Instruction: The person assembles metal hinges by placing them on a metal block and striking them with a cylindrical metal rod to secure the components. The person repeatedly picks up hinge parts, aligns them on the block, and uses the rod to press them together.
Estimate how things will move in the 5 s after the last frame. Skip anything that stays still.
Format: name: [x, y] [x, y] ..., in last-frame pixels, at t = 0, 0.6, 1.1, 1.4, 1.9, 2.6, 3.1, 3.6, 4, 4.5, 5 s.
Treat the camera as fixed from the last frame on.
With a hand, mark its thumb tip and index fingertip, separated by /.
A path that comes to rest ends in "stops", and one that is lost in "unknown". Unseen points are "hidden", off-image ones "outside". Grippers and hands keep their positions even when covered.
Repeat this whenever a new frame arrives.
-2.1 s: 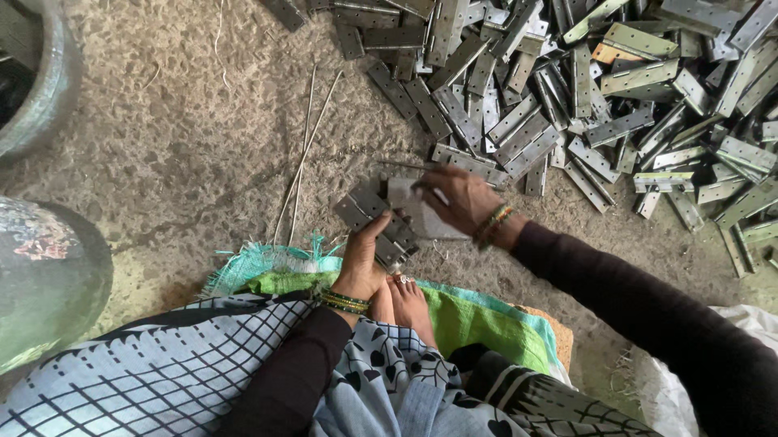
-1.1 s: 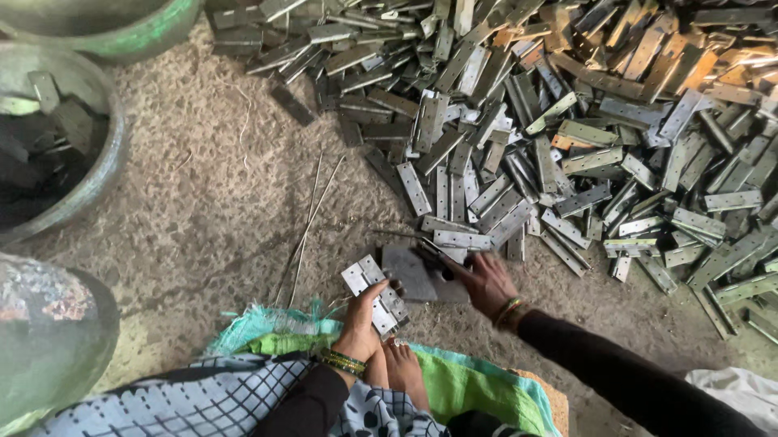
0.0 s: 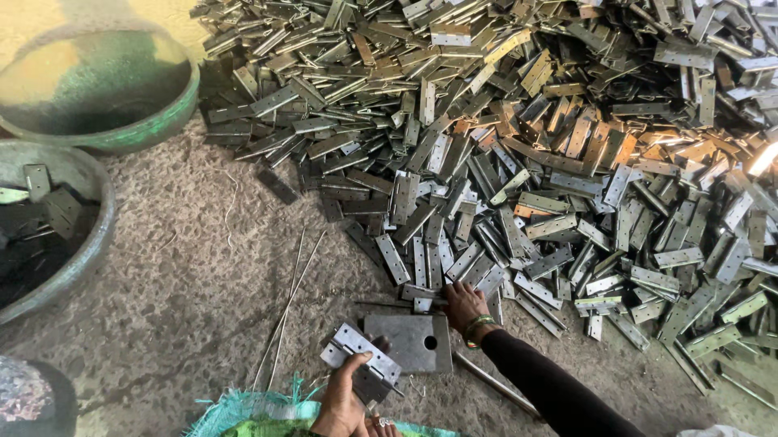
stack of metal hinges: [361, 361] [364, 371] [368, 371] [364, 377] [368, 379] [357, 357] [364, 353] [372, 354] [357, 351] [371, 362] [378, 354]
metal hinge: hidden [431, 301] [424, 306] [428, 330] [414, 373] hidden hidden hidden hidden hidden hidden
metal hinge: hidden hidden [439, 300] [439, 300] [439, 300] [439, 300] [424, 289] [429, 337] [375, 370] hidden hidden
left hand: [365, 354]/[367, 354] [374, 363]/[376, 364] [377, 363]/[379, 361] [380, 366]/[381, 359] [382, 367]/[376, 369] [370, 356]/[365, 352] [376, 354]/[374, 351] [379, 349]/[376, 348] [369, 348]/[375, 350] [375, 356]/[371, 350] [381, 354]/[380, 348]
right hand: [446, 309]/[449, 291] [463, 305]/[457, 298] [435, 323]/[433, 326] [434, 337]/[439, 347] [426, 366]/[431, 379] [413, 326]/[413, 313] [439, 289]/[439, 283] [433, 338]/[433, 328] [382, 399]/[378, 362] [496, 293]/[483, 264] [466, 302]/[471, 297]

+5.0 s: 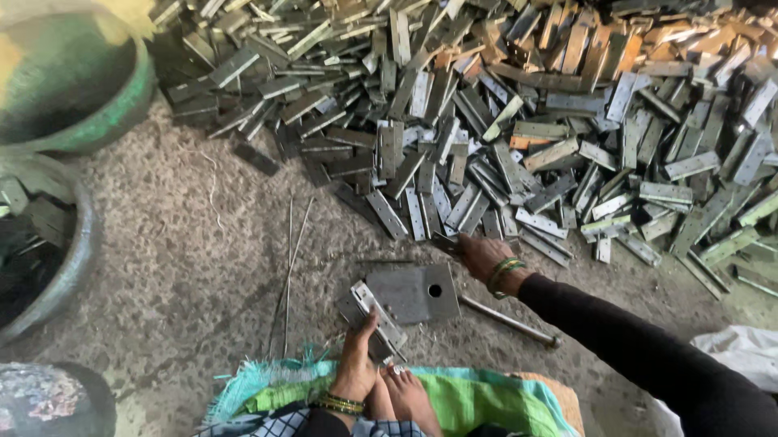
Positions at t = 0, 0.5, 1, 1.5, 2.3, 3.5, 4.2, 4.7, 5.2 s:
cylindrical metal rod: [508, 320] [508, 320] [508, 320] hidden hidden [467, 218] [405, 277] [411, 279] [475, 272]
stack of metal hinges: [372, 322] [364, 318] [358, 317] [357, 316] [365, 312] [386, 292] [385, 295] [392, 293] [351, 280]
metal hinge: hidden hidden [473, 254] [429, 273] [402, 285] hidden hidden hidden hidden
left hand: [373, 323]/[374, 314] [369, 319]/[372, 310] [354, 310]/[362, 302] [355, 311]/[364, 302] [352, 310]/[364, 304] [406, 302]/[393, 275] [405, 304]/[396, 279] [411, 300]/[401, 279] [343, 277]/[339, 272]
right hand: [457, 256]/[463, 250] [439, 270]/[433, 259] [478, 263]/[484, 263] [445, 285]/[439, 286] [424, 295]/[426, 290] [484, 240]/[467, 240] [427, 305]/[434, 319] [441, 300]/[445, 305] [496, 296]/[509, 302]

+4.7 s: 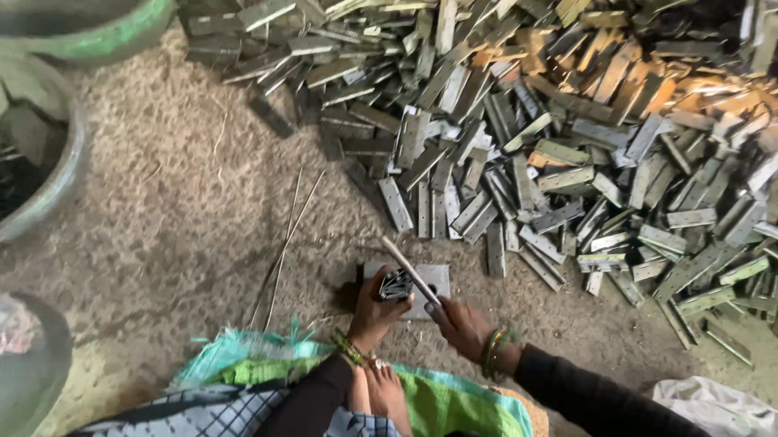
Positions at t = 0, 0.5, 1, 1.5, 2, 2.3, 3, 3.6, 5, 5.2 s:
cylindrical metal rod: [413, 274] [478, 282] [473, 289] stops
stack of metal hinges: [395, 285] [354, 263] hidden hidden hidden hidden hidden hidden hidden hidden
stack of metal hinges: hidden hidden hidden [503, 234] [485, 253] [430, 271] [390, 286] [403, 300] [358, 307] [361, 306]
metal hinge: hidden hidden hidden hidden hidden [484, 197] [474, 195] [423, 265] hidden hidden
left hand: [413, 296]/[406, 272] [347, 259]/[342, 253] unknown
right hand: [442, 302]/[444, 307] [491, 307]/[502, 315] [502, 309]/[502, 305] [500, 252]/[510, 242] [496, 247]/[483, 253] [446, 276]/[440, 277] [482, 212]/[474, 200] [436, 240]/[434, 232] [418, 305]/[415, 272] [420, 294]/[420, 276]

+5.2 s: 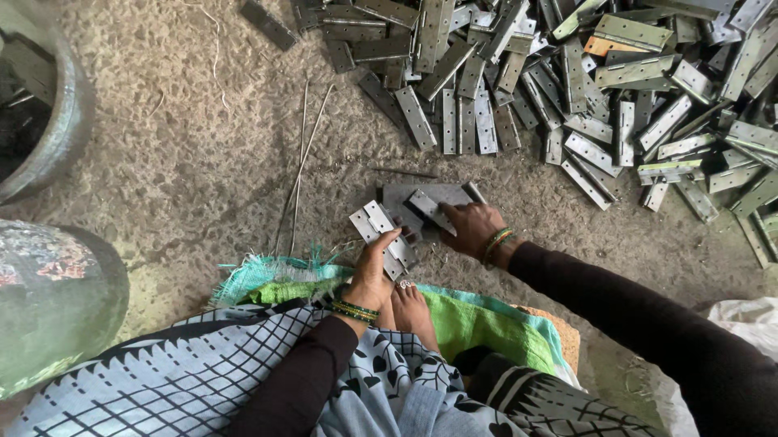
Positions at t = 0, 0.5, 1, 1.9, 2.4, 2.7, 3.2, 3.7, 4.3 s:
stack of metal hinges: [382, 239] [379, 237] [394, 239] [400, 244] [400, 246] [397, 237] [401, 238] [395, 238] [398, 232]
metal hinge: [430, 212] [394, 234] hidden hidden hidden hidden hidden hidden hidden
metal hinge: hidden hidden hidden [586, 162] [549, 202] [429, 231] [420, 220] hidden hidden
left hand: [392, 234]/[400, 229] [396, 233]/[406, 228] [406, 233]/[406, 225] [411, 239]/[416, 231] [409, 239]/[413, 230] [407, 248]/[405, 230] [392, 238]/[400, 222] [397, 232]/[402, 221] [402, 228]/[405, 218]
right hand: [445, 228]/[447, 209] [434, 256]/[423, 239] [587, 187]/[598, 192] [579, 178]/[599, 157] [560, 191]/[560, 187] [443, 219]/[444, 201] [433, 211]/[433, 197] [538, 167]/[550, 158] [615, 154]/[618, 156]

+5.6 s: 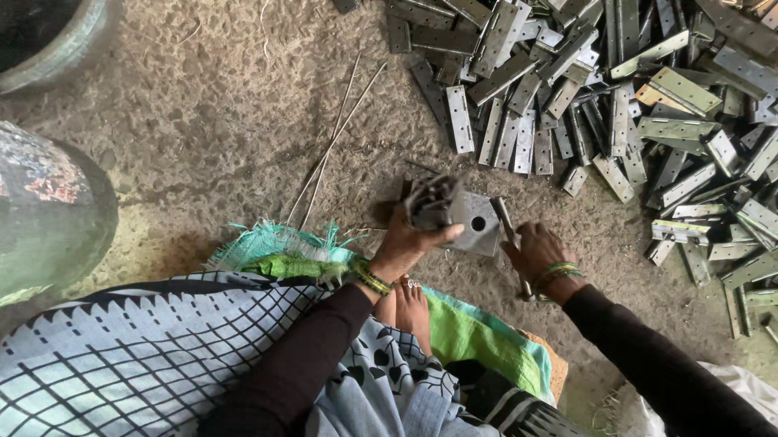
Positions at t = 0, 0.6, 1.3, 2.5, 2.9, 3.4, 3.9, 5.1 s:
cylindrical metal rod: [512, 246] [677, 127] [464, 221] [516, 189] [496, 197] [564, 283] stops
stack of metal hinges: [432, 203] [452, 210] [455, 209] [446, 209] [427, 191] [106, 7] hidden hidden
left hand: [454, 231]/[447, 197] [461, 229]/[459, 201] [458, 229]/[455, 205] [455, 228]/[453, 187] [443, 210]/[439, 188] [199, 60]/outside unknown
right hand: [499, 243]/[512, 239] [616, 219]/[589, 213] [491, 249]/[487, 265] [519, 235]/[504, 245] [524, 236]/[526, 258] [531, 237]/[537, 240] [495, 212]/[495, 201] [503, 154]/[486, 158]

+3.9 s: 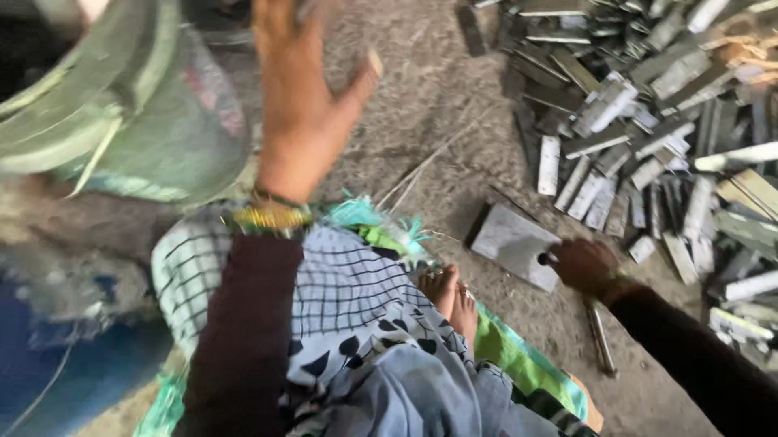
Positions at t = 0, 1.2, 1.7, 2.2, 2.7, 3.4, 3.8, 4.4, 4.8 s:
metal hinge: hidden [575, 182] [531, 222] [524, 271] [555, 328] [576, 321] [562, 299] [557, 269] [537, 270]
right hand: [551, 261]/[552, 253] [571, 209]/[553, 212] [537, 247]/[526, 255] [529, 274]/[530, 280] [580, 359]/[572, 339] [617, 355]/[601, 333] [619, 316]/[623, 311] [665, 259]/[698, 245] [678, 248]/[704, 224]

